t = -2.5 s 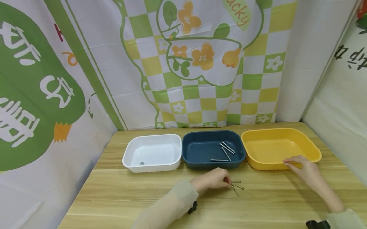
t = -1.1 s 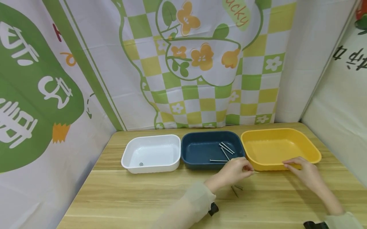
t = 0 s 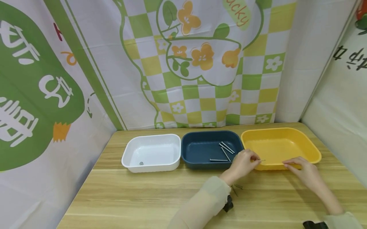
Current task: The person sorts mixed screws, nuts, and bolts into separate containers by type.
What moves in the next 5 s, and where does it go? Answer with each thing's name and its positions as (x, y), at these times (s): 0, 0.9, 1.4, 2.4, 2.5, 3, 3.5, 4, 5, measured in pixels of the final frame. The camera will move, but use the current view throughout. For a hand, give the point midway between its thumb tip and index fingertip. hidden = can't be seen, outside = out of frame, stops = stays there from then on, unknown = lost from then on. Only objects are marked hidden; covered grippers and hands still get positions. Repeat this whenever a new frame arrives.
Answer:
small dark metal screw: (261, 161) (266, 148) stops
left hand: (261, 160) (265, 160) (265, 163) (252, 178) (250, 179) (242, 181) (240, 182) (240, 185) (240, 185)

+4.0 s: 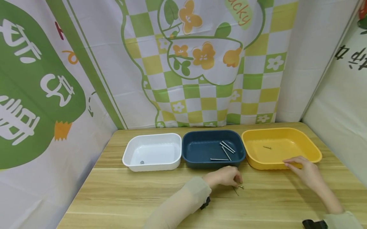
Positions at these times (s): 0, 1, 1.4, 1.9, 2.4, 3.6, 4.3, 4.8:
small dark metal screw: (240, 186) (240, 187) (241, 187) (244, 184) (249, 179) (257, 164) (261, 160) (263, 158)
left hand: (241, 184) (241, 185) (242, 185) (245, 183) (249, 177) (258, 163) (262, 159) (263, 158)

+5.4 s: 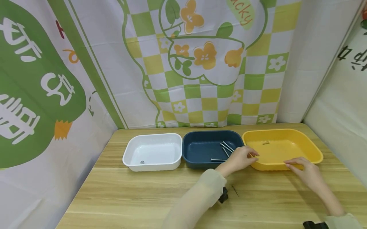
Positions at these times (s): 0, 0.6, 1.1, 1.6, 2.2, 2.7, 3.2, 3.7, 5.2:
left hand: (260, 157) (253, 164) (245, 168) (238, 172) (234, 175) (233, 175) (233, 177) (232, 178) (232, 180)

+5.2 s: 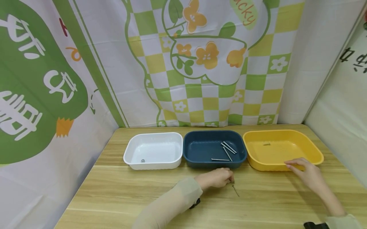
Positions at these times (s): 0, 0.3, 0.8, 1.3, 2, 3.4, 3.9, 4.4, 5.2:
small dark metal screw: (232, 181) (235, 182) (239, 179) (247, 172) (254, 166) (262, 157) (263, 146) stops
left hand: (233, 180) (236, 179) (241, 174) (248, 170) (254, 165) (263, 157) (264, 157) (261, 162) (254, 174)

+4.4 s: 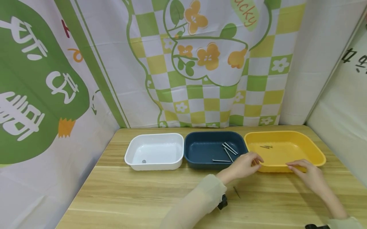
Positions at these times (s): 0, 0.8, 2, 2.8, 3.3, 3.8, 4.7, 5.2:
thin metal screw: (237, 192) (237, 192) (237, 192) (237, 192) (237, 191) (237, 193) (241, 193) (244, 187)
left hand: (263, 163) (255, 175) (239, 187) (237, 188) (237, 189) (236, 189) (239, 188) (242, 184)

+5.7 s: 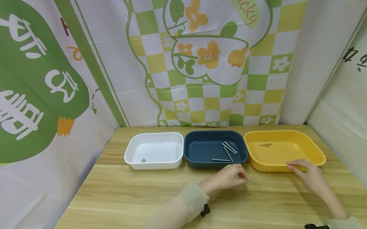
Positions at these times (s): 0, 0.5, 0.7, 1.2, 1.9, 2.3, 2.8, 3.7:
thin metal screw: (250, 181) (254, 176) (257, 173) (262, 168) (265, 163) (266, 161) (266, 159) hidden
left hand: (248, 179) (252, 174) (254, 172) (259, 167) (262, 162) stops

